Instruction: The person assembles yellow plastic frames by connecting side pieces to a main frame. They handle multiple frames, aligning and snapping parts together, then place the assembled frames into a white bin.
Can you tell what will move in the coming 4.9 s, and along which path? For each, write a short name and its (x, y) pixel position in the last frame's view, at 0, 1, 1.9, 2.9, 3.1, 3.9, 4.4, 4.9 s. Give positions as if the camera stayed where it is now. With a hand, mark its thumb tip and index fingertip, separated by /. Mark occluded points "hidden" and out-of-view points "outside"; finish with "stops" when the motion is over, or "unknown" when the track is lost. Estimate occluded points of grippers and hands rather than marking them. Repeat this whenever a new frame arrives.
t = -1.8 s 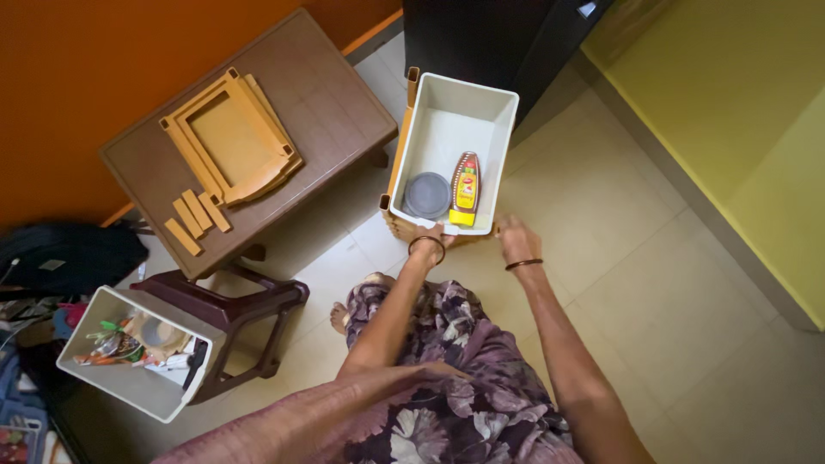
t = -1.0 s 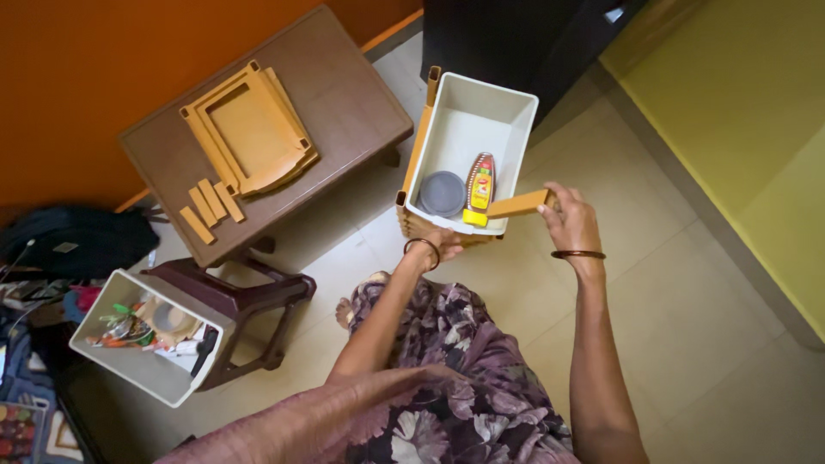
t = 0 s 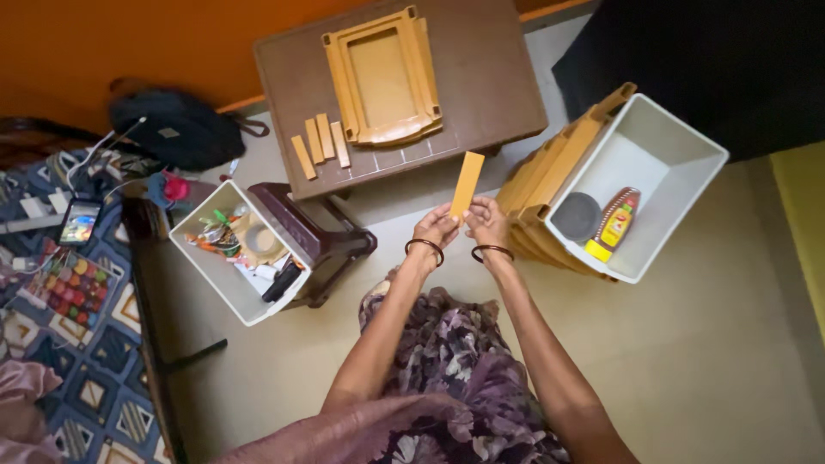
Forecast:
yellow plastic post: (467, 184) (331, 152) (308, 135) (318, 160) stops
yellow plastic post: (535, 213) (535, 213) (535, 213) (535, 213) (535, 213) (535, 213) (509, 250) (501, 249)
left hand: (455, 218)/(450, 206) (363, 208)/(360, 202) (334, 181)/(329, 175) (392, 256)/(391, 246) (414, 269)/(415, 257) (499, 265)/(500, 255) (506, 262)/(508, 250) (526, 262)/(523, 253)
right hand: (466, 214)/(473, 201) (363, 199)/(364, 183) (341, 184)/(338, 167) (423, 255)/(423, 240) (441, 265)/(442, 249) (524, 265)/(526, 253) (509, 263)/(511, 241) (508, 252)/(504, 238)

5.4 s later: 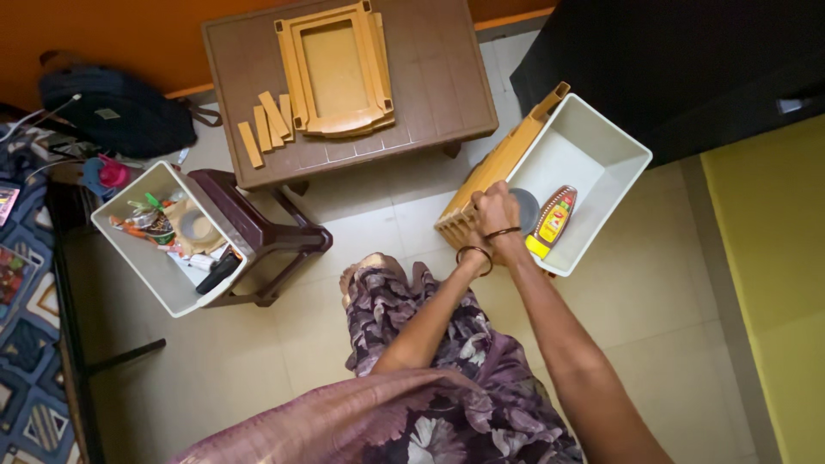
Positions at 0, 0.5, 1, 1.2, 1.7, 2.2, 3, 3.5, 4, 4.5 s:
yellow plastic post: (472, 208) (492, 182) (474, 195) (464, 202) (457, 184) (426, 162) (336, 146) (320, 140) (320, 120) (320, 120)
left hand: (500, 225)/(495, 221) (498, 232)/(493, 232) (449, 209)/(460, 209) (430, 203)/(438, 199) (430, 207)/(432, 200) (416, 198)/(412, 189) (346, 180)/(340, 177) (334, 177)/(328, 176) (334, 170)/(326, 165) (364, 194)/(359, 187)
right hand: (480, 211)/(476, 201) (497, 186)/(496, 179) (497, 197)/(498, 185) (493, 203)/(492, 190) (464, 181)/(483, 153) (425, 191)/(430, 178) (348, 175)/(350, 168) (337, 170)/(337, 166) (346, 178)/(341, 166) (388, 211)/(385, 198)

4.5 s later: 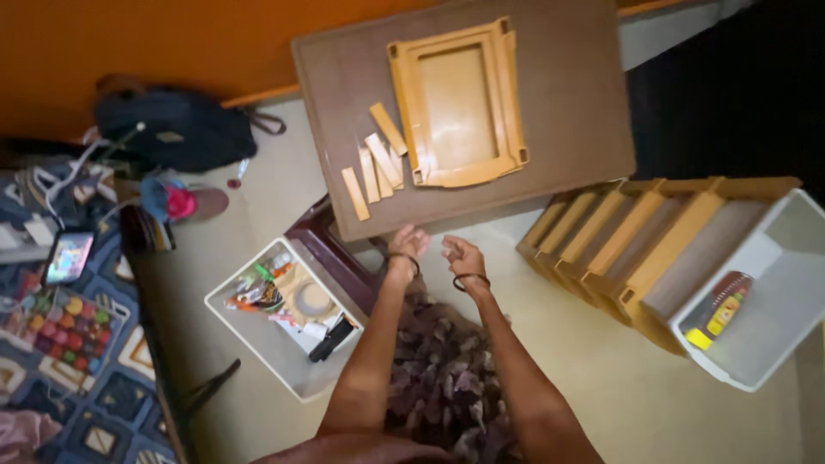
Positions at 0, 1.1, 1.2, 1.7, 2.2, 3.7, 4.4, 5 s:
white plastic bin with honey bottle and grey container: (761, 294) (761, 294) (761, 294) (761, 294) (784, 398) outside (626, 387) (387, 405)
left hand: (420, 230)/(414, 218) (568, 327)/(564, 306) (581, 335)/(575, 312) (641, 372)/(630, 347) (651, 379)/(643, 352) (648, 402)/(659, 369) (496, 430)/(492, 392) (349, 445)/(329, 414)
right hand: (448, 253)/(445, 237) (576, 335)/(580, 316) (588, 340)/(592, 321) (663, 380)/(671, 362) (771, 440)/(795, 432) (782, 448)/(799, 427) (639, 394)/(648, 368) (472, 386)/(469, 360)

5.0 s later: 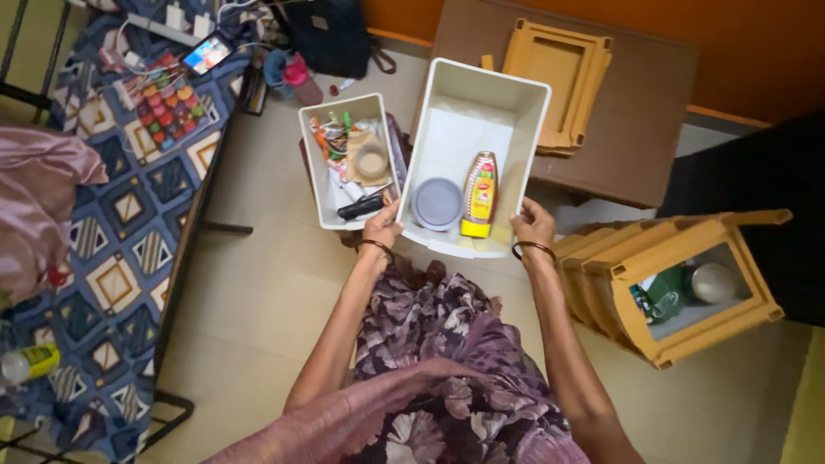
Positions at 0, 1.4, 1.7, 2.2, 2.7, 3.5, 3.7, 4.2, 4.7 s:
white plastic bin with honey bottle and grey container: (474, 157) (348, 143) (345, 145) (342, 156) (330, 151) (340, 149) stops
left hand: (403, 226)/(401, 200) (316, 209)/(311, 193) (319, 211)/(312, 196) (317, 212)/(311, 202) (333, 206)/(301, 197) (485, 225)/(486, 214) (507, 235)/(509, 226) (556, 241)/(557, 236) (603, 250)/(604, 234)
right hand: (512, 216)/(518, 197) (399, 166)/(395, 152) (402, 167)/(398, 155) (409, 183)/(407, 173) (455, 207)/(457, 197) (556, 264)/(560, 257) (576, 276)/(582, 268) (634, 272)/(639, 262) (683, 237)/(689, 230)

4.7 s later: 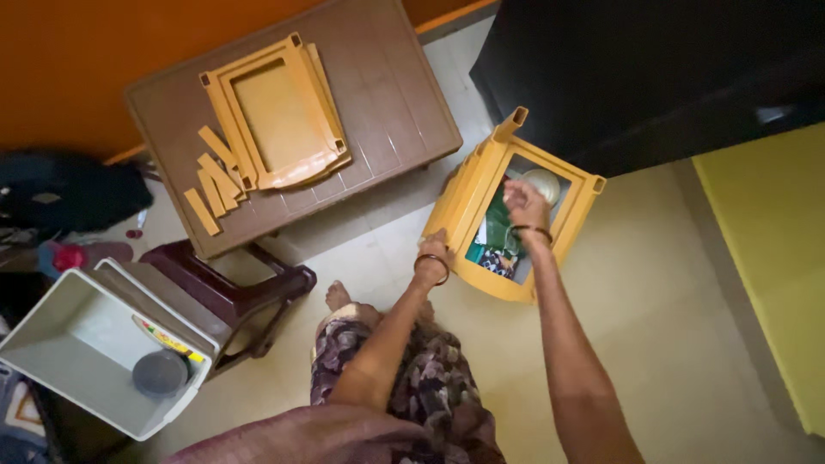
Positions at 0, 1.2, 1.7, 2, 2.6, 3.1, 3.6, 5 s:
yellow plastic post: (511, 125) (501, 104) (501, 86) (477, 145) (380, 205) (300, 209) (247, 185) (211, 167)
left hand: (453, 248)/(444, 229) (466, 237)/(448, 212) (465, 236)/(446, 210) (465, 237)/(441, 216) (393, 220)/(397, 219) (327, 226)/(326, 219) (278, 206)/(275, 198) (319, 236)/(310, 228)
right hand: (508, 198)/(508, 185) (508, 109)/(509, 90) (512, 92)/(512, 74) (497, 159)/(504, 145) (396, 228)/(408, 217) (322, 235)/(327, 220) (272, 217)/(270, 198) (328, 241)/(326, 224)

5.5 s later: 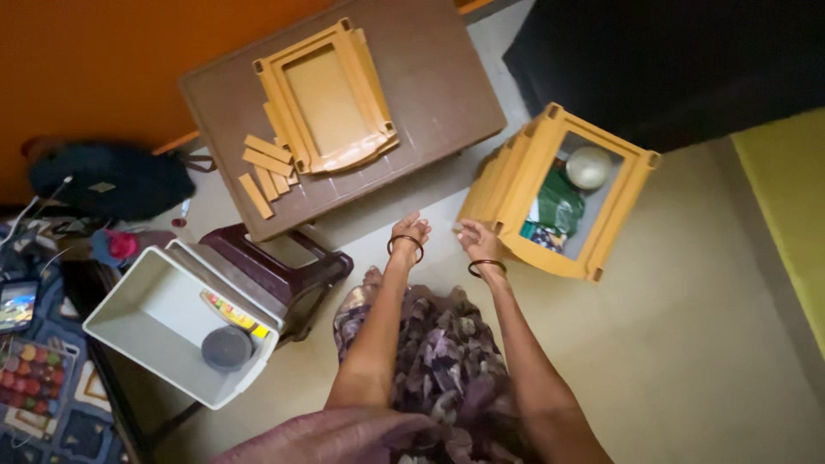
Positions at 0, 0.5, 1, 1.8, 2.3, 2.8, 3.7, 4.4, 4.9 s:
yellow plastic rack frame: (575, 193) (575, 193) (562, 207) stops
left hand: (426, 221)/(420, 212) (464, 243)/(460, 228) (474, 243)/(463, 231) (486, 234)/(474, 221) (482, 230)/(472, 218) (487, 230)/(478, 228) (491, 235)/(491, 229) stops
right hand: (460, 237)/(462, 223) (553, 270)/(558, 258) (572, 278)/(579, 279) (572, 275)/(576, 274) (575, 275)/(577, 274) (573, 278)/(577, 271) (579, 282)/(582, 274) (578, 281)/(584, 273) (577, 267)/(588, 251)

